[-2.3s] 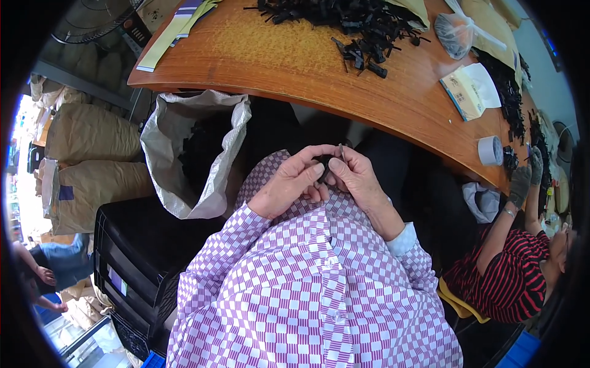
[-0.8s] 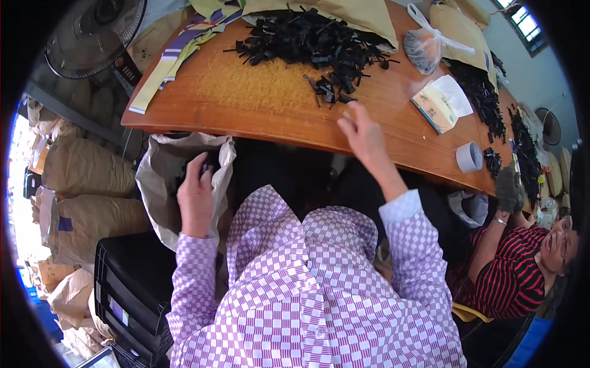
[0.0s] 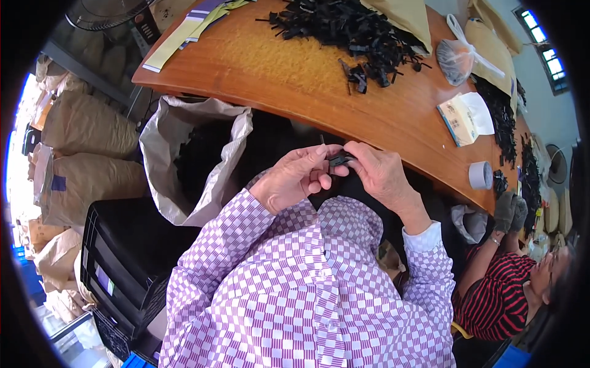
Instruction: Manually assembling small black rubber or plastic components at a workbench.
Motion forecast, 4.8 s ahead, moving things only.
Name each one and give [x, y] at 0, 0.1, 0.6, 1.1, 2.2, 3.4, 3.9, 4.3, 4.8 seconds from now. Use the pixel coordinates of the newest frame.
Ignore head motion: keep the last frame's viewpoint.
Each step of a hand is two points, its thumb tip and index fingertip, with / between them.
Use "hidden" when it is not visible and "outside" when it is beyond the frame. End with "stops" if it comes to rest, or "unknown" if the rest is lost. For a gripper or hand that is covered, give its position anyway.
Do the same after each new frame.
small metal blade tool: hidden hidden [336, 168] [325, 174] [342, 167] [316, 176] [309, 174] [370, 87] [374, 64]
small black rubber part: [338, 159] [334, 167] [324, 166] [326, 170] [310, 169] [308, 174] [302, 172] [188, 138] hidden
small black rubber part: [361, 85] [361, 85] [361, 85] [361, 85] [361, 85] [361, 85] [361, 85] [362, 82] [366, 70]
left hand: [319, 144]/[341, 150] [315, 153]/[337, 156] [319, 176]/[324, 157] [321, 180]/[329, 161] [302, 168]/[310, 153] [310, 182]/[308, 166] [303, 179]/[300, 164] [193, 139]/[186, 131] [246, 126]/[235, 104]
right hand: [354, 163]/[351, 146] [351, 169]/[345, 154] [337, 171]/[330, 159] [329, 173]/[321, 162] [334, 171]/[326, 168] [320, 177]/[315, 178] [308, 176]/[309, 176] [362, 90]/[372, 89] [367, 67]/[367, 73]

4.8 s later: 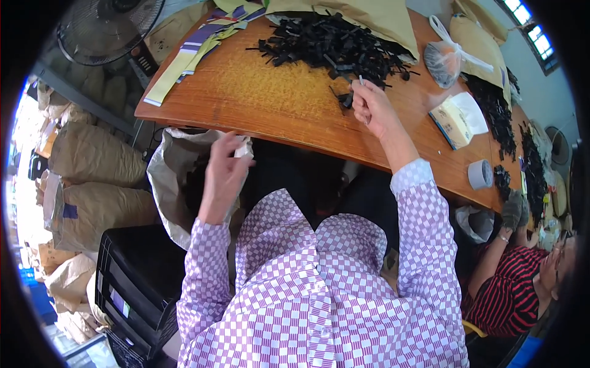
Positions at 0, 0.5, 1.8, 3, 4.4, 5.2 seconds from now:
small metal blade tool: [360, 81] [316, 177] hidden hidden [358, 96] [362, 119]
small black rubber part: [354, 87] [289, 164] [321, 187] [309, 192] hidden hidden
small black rubber part: [345, 100] [345, 100] [345, 100] [345, 100] [346, 102] [353, 117]
left hand: [245, 156]/[233, 134] [288, 164]/[296, 150] [321, 191]/[319, 176] [313, 199]/[316, 176] [207, 175]/[202, 155] [321, 116]/[335, 123]
right hand: [354, 84]/[355, 91] [320, 176]/[319, 181] [331, 186]/[323, 178] [322, 184]/[315, 181] [349, 101]/[364, 102] [357, 123]/[363, 116]

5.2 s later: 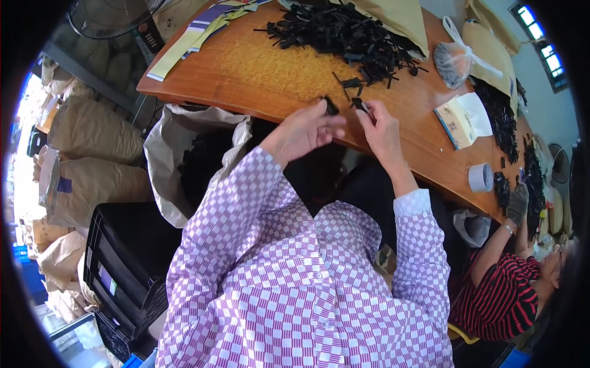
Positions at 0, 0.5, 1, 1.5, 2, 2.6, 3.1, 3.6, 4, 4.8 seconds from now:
small metal blade tool: [366, 109] [350, 134] [336, 177] [321, 177] [316, 172] hidden hidden hidden hidden [310, 174]
small black rubber part: [358, 104] [343, 129] [311, 172] [310, 175] [318, 177] [321, 178] [331, 156] [329, 175] [295, 156] [309, 172]
small black rubber part: [330, 106] [326, 61] stops
left hand: [326, 101]/[339, 109] [331, 118]/[346, 128] [320, 173]/[329, 159] [317, 181]/[316, 165] [314, 177]/[315, 162] [312, 152]/[313, 146] [326, 144]/[328, 136] [333, 160]/[336, 157] [312, 167]/[311, 148] [307, 180]/[313, 161]
right hand: [361, 112]/[367, 106] [353, 139]/[354, 125] [337, 176]/[333, 158] [324, 179]/[318, 180] [318, 174]/[316, 175] [336, 164]/[333, 167] [338, 145]/[337, 146] [337, 157]/[332, 159] [325, 153]/[315, 153] [312, 178]/[307, 166]

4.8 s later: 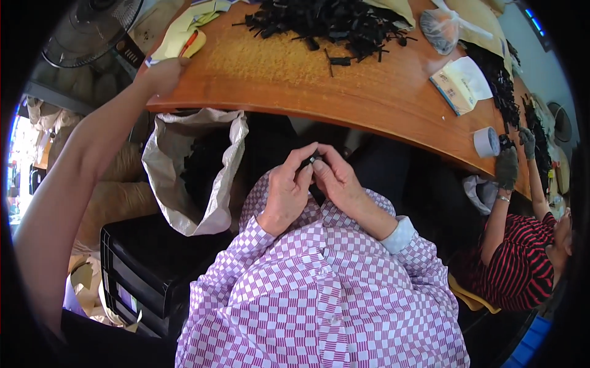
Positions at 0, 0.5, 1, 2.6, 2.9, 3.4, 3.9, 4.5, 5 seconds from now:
small metal blade tool: [313, 161] hidden hidden [328, 164] [325, 166] [328, 155] [340, 154] [324, 168] [312, 170]
small black rubber part: [309, 161] [212, 142] hidden hidden hidden hidden hidden hidden hidden
small black rubber part: [339, 62] [335, 61] [323, 80] [320, 161] [322, 163] [313, 147] [321, 170] [316, 171] [306, 170]
left hand: [310, 168]/[313, 148] [215, 147]/[212, 128] [283, 111]/[289, 102] [323, 172]/[323, 150] [322, 173]/[327, 152] [312, 158]/[311, 135] [319, 168]/[326, 149] [318, 182]/[321, 153] [308, 178]/[307, 162]
right hand: [315, 164]/[308, 153] [336, 80]/[338, 68] [337, 87]/[329, 72] [333, 164]/[321, 156] [328, 167]/[320, 155] [330, 158]/[323, 151] [340, 161]/[331, 160] [325, 172]/[321, 175] [315, 173]/[315, 175]

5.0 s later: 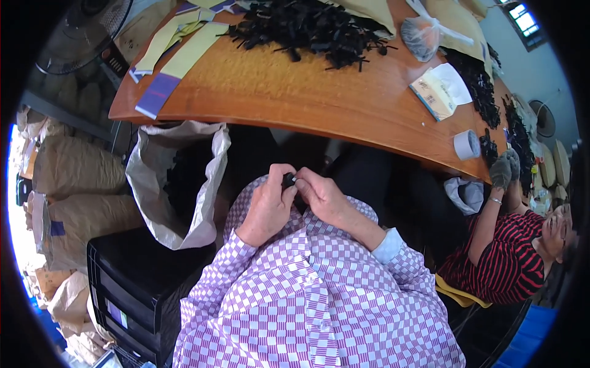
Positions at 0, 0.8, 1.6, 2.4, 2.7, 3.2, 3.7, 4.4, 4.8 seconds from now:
small metal blade tool: [295, 179] [326, 57] [320, 156] [303, 167] [311, 164] [325, 158] [320, 162] [310, 164] [295, 162]
small black rubber part: hidden [329, 55] [305, 164] [298, 169] [292, 159] [301, 169] [308, 175] [307, 161] [291, 163]
left hand: [291, 187]/[289, 172] [226, 150]/[214, 122] [310, 174]/[306, 154] [298, 179]/[297, 160] [299, 165]/[294, 150] [292, 170]/[303, 152] [308, 182]/[315, 161] [303, 173]/[309, 151] [293, 170]/[297, 150]
right hand: [297, 182]/[297, 184] [325, 70]/[326, 64] [311, 160]/[311, 159] [304, 170]/[301, 171] [312, 165]/[306, 163] [316, 162]/[312, 163] [313, 169]/[306, 169] [315, 164]/[303, 156] [297, 162]/[287, 153]

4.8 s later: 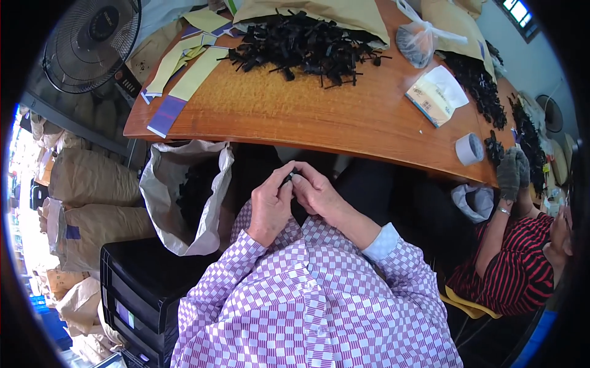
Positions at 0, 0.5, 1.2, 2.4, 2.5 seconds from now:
small metal blade tool: [292, 176] [302, 136] [315, 82] [307, 177] [307, 177]
small black rubber part: [289, 177] [187, 182] hidden hidden hidden
small black rubber part: hidden [313, 67] [304, 99] [305, 174] [305, 175]
left hand: [290, 183]/[293, 164] [188, 191]/[187, 177] [275, 160]/[254, 119] [304, 185]/[308, 166] [304, 185]/[308, 166]
right hand: [293, 176]/[285, 168] [313, 77]/[320, 70] [306, 90]/[310, 98] [308, 178]/[304, 169] [308, 178]/[304, 169]

